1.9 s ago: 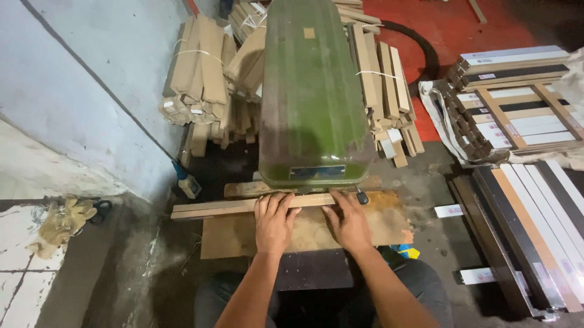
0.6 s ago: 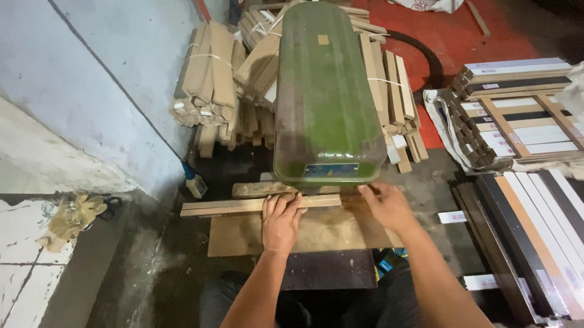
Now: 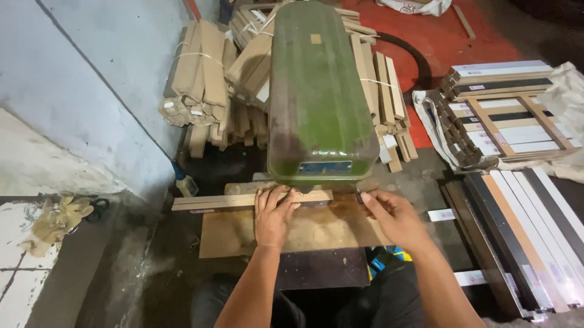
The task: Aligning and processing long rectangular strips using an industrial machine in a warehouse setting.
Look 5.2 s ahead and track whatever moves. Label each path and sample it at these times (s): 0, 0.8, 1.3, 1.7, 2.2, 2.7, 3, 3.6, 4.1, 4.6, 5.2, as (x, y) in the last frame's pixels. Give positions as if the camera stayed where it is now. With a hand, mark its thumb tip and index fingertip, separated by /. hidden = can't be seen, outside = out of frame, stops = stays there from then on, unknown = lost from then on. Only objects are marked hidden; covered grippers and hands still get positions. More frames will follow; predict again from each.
pair of tan wooden strips: (253, 200) (251, 200) (253, 198) (255, 198) (275, 226) (358, 272) outside outside outside outside outside
left hand: (299, 206)/(294, 191) (297, 204)/(293, 191) (290, 210)/(288, 191) (265, 209)/(263, 193) (291, 242)/(300, 230) outside/(428, 303) outside outside outside outside (484, 280)/(477, 264)
right hand: (365, 195)/(360, 207) (353, 193)/(355, 197) (375, 228)/(357, 217) (336, 236)/(330, 233) (328, 256)/(331, 230) outside outside outside outside outside (514, 319)/(502, 317)

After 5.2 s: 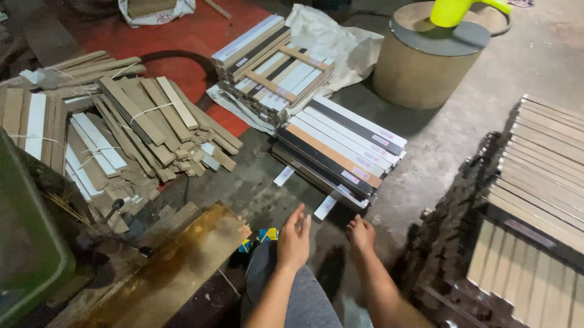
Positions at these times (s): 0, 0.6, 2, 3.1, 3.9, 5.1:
black strip with white label: (319, 181) (314, 171) (165, 310) (116, 289) (116, 288) (109, 292)
left hand: (307, 217)/(303, 206) (302, 204)/(301, 201) outside outside outside outside
right hand: (358, 215)/(354, 219) (356, 199)/(359, 208) (238, 211)/(248, 202) (214, 215)/(215, 214) (212, 212)/(213, 210) (211, 216)/(214, 213)

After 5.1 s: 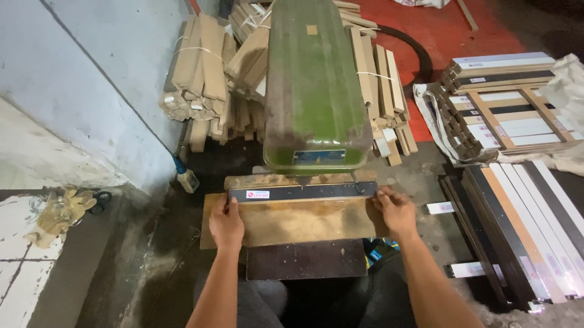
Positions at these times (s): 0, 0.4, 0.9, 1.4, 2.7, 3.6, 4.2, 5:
drill press feed handle with black knobs: (359, 187) (359, 187) (359, 187) (359, 187) (382, 143) (370, 170) (379, 123) (358, 183)
left hand: (231, 199)/(226, 196) (274, 199)/(268, 183) (293, 202)/(291, 188) stops
right hand: (381, 194)/(380, 193) (380, 195)/(381, 192) (380, 195)/(382, 191) (369, 177)/(371, 184) (383, 157)/(376, 139) (373, 175)/(368, 169) (378, 119)/(377, 118) (367, 176)/(365, 187)

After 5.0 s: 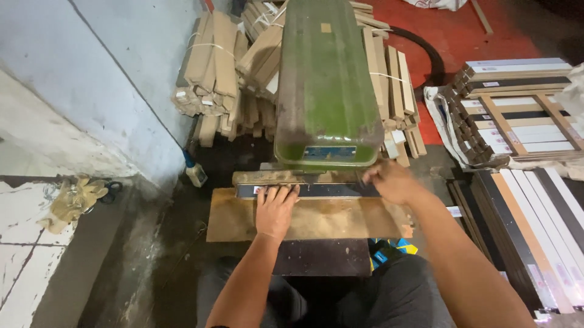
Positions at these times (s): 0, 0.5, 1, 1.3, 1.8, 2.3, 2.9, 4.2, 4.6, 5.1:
black strip with white label: (312, 190) (310, 190) (326, 192) (341, 191) (340, 190) (339, 189) (334, 183) (340, 187) stops
drill press feed handle with black knobs: (363, 182) (363, 185) (363, 185) (363, 185) (363, 185) (364, 185) hidden (374, 169) (376, 161) (382, 118)
left hand: (294, 199)/(295, 189) (240, 195)/(230, 199) (251, 197)/(251, 198) (266, 195)/(267, 194) (267, 194)/(265, 192) (299, 202)/(296, 189) (293, 202)/(295, 184) (298, 205)/(303, 188) stops
right hand: (373, 175)/(370, 186) (386, 189)/(386, 190) (404, 193)/(402, 196) (416, 195)/(418, 196) (416, 194)/(418, 194) (368, 195)/(365, 202) (367, 126)/(361, 128) (377, 176)/(372, 169) (379, 167)/(374, 160) (382, 114)/(382, 114)

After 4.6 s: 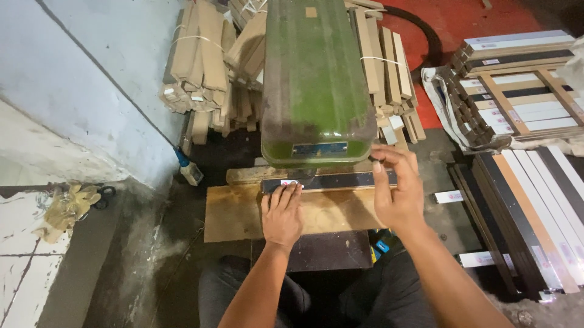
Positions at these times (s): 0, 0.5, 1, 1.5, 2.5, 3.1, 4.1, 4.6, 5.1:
black strip with white label: (338, 182) (337, 182) (340, 183) (338, 182) (370, 183) stops
drill press feed handle with black knobs: (375, 155) (380, 110) (373, 124) (360, 180) (360, 180) (360, 180) (373, 176) (374, 136) (374, 155)
left hand: (298, 205)/(301, 186) (295, 203)/(301, 185) (297, 205)/(301, 188) (292, 202)/(298, 185) (293, 188)/(295, 191) stops
right hand: (379, 163)/(372, 156) (380, 106)/(379, 106) (353, 149)/(349, 139) (405, 188)/(389, 179) (452, 184)/(451, 185) (447, 183)/(451, 178) (340, 135)/(333, 140) (369, 95)/(364, 78) (380, 163)/(370, 149)

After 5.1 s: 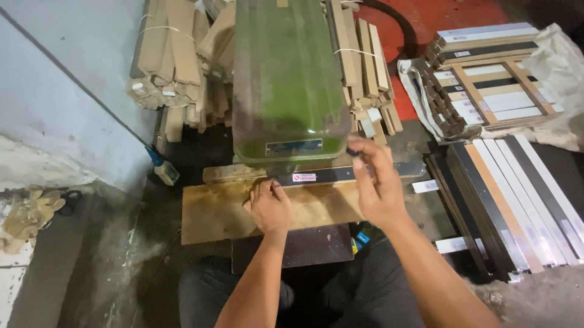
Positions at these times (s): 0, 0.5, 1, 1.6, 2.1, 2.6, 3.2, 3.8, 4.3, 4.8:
black strip with white label: (347, 174) (346, 174) (346, 174) (347, 174) (352, 175) (349, 174) (306, 188) (250, 187) stops
drill press feed handle with black knobs: (352, 150) (350, 159) (354, 146) (353, 97) (341, 174) stops
left hand: (274, 183)/(274, 183) (273, 183)/(274, 184) (275, 181)/(274, 185) (276, 182)/(274, 187) (275, 182)/(274, 187) (275, 181)/(273, 185) (230, 199)/(230, 198) (168, 201)/(168, 202) (169, 195)/(166, 193) (280, 201)/(273, 180)
right hand: (358, 158)/(348, 145) (354, 170)/(348, 160) (358, 151)/(353, 141) (347, 84)/(344, 80) (364, 177)/(348, 188) (422, 168)/(425, 165) (387, 186)/(387, 180) (328, 183)/(330, 180) (330, 182)/(332, 180) (358, 172)/(346, 180)

